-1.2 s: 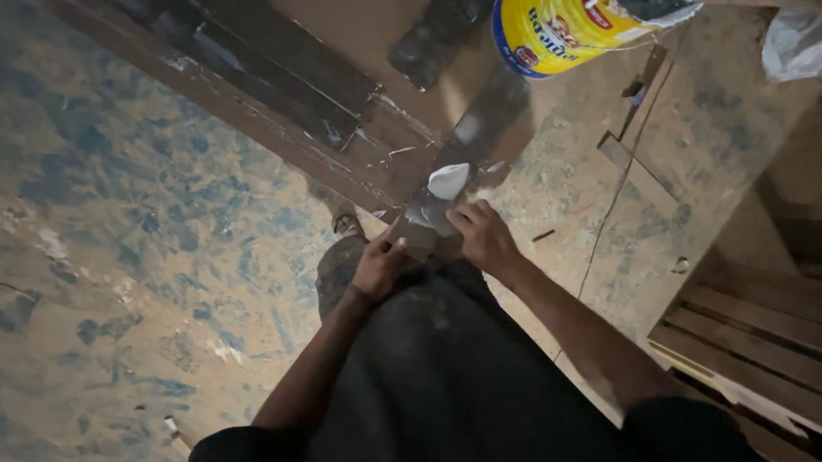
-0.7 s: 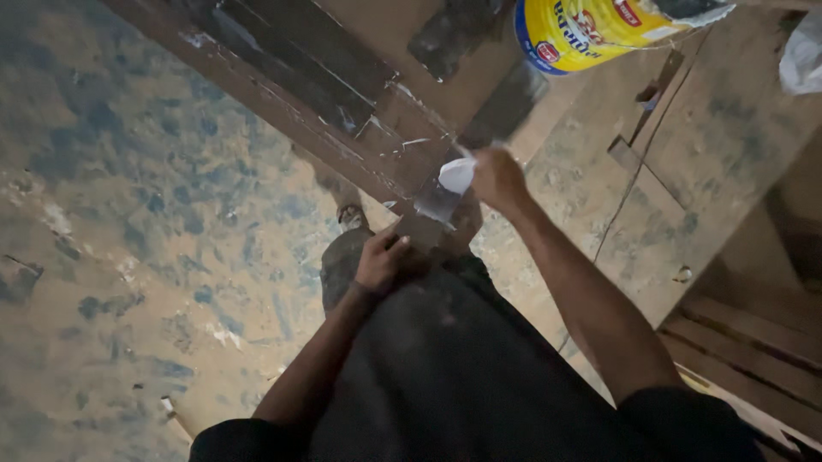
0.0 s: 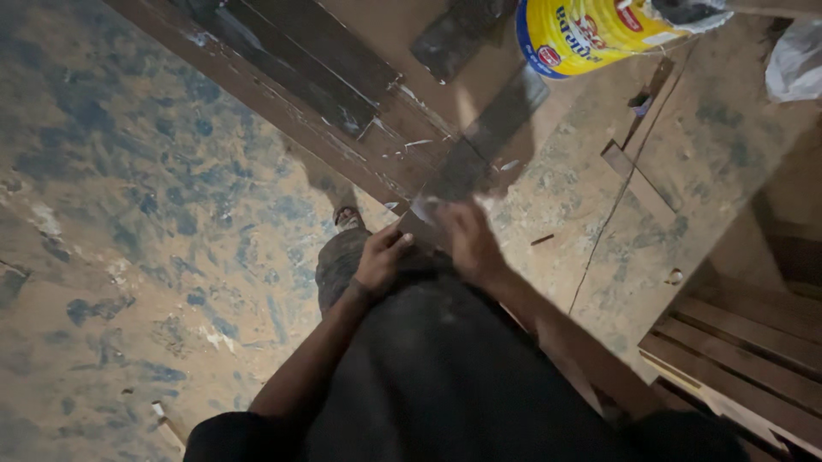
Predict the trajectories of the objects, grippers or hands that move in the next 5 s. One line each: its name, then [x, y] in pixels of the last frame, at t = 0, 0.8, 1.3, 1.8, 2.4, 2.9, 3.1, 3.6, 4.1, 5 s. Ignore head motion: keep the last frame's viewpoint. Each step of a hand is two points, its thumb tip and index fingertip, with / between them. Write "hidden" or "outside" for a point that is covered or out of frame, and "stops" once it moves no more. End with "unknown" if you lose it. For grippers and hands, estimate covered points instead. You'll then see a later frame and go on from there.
flat white glue spreader card: [434, 213] [433, 213] [439, 229] [451, 229] [457, 247] [481, 227] [469, 235] [483, 289] [472, 271] [487, 260]
left hand: [408, 236]/[416, 218] [410, 232]/[417, 212] [416, 195]/[447, 223] [425, 198]/[448, 208] [434, 199]/[459, 191] [441, 205]/[461, 199] [438, 206]/[458, 203] [433, 194]/[461, 195] [440, 195]/[472, 212] [446, 196]/[472, 207]
right hand: [449, 218]/[444, 209] [438, 218]/[434, 223] [454, 233]/[442, 222] [468, 230]/[458, 224] [482, 254]/[470, 235] [501, 242]/[491, 228] [489, 243]/[473, 230] [505, 295]/[484, 281] [491, 296]/[482, 268] [505, 271]/[486, 256]

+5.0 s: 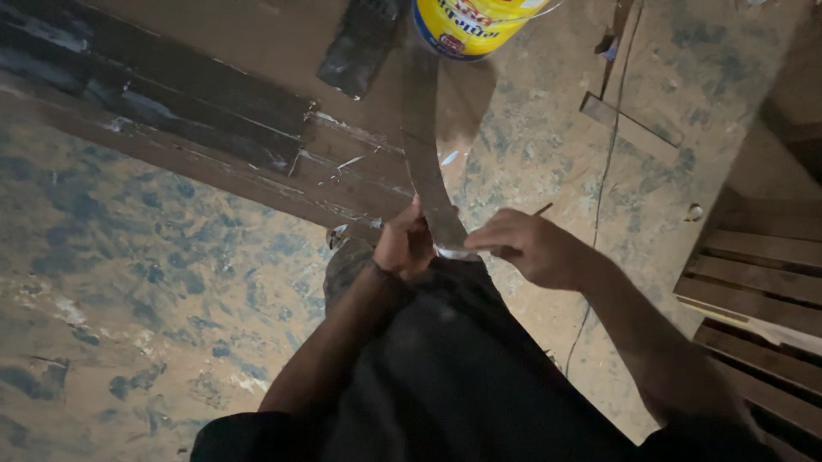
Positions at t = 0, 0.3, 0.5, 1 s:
long dark laminate strip: [421, 148] [424, 153] [423, 167] [397, 175]
flat white glue spreader card: [467, 249] [561, 257] [592, 234] [593, 219]
left hand: [415, 195]/[446, 197] [399, 188]/[435, 181] [394, 218]/[430, 194] [353, 232]/[395, 220]
right hand: [488, 255]/[465, 246] [550, 265]/[535, 260] [598, 253]/[605, 238] [588, 241]/[592, 214]

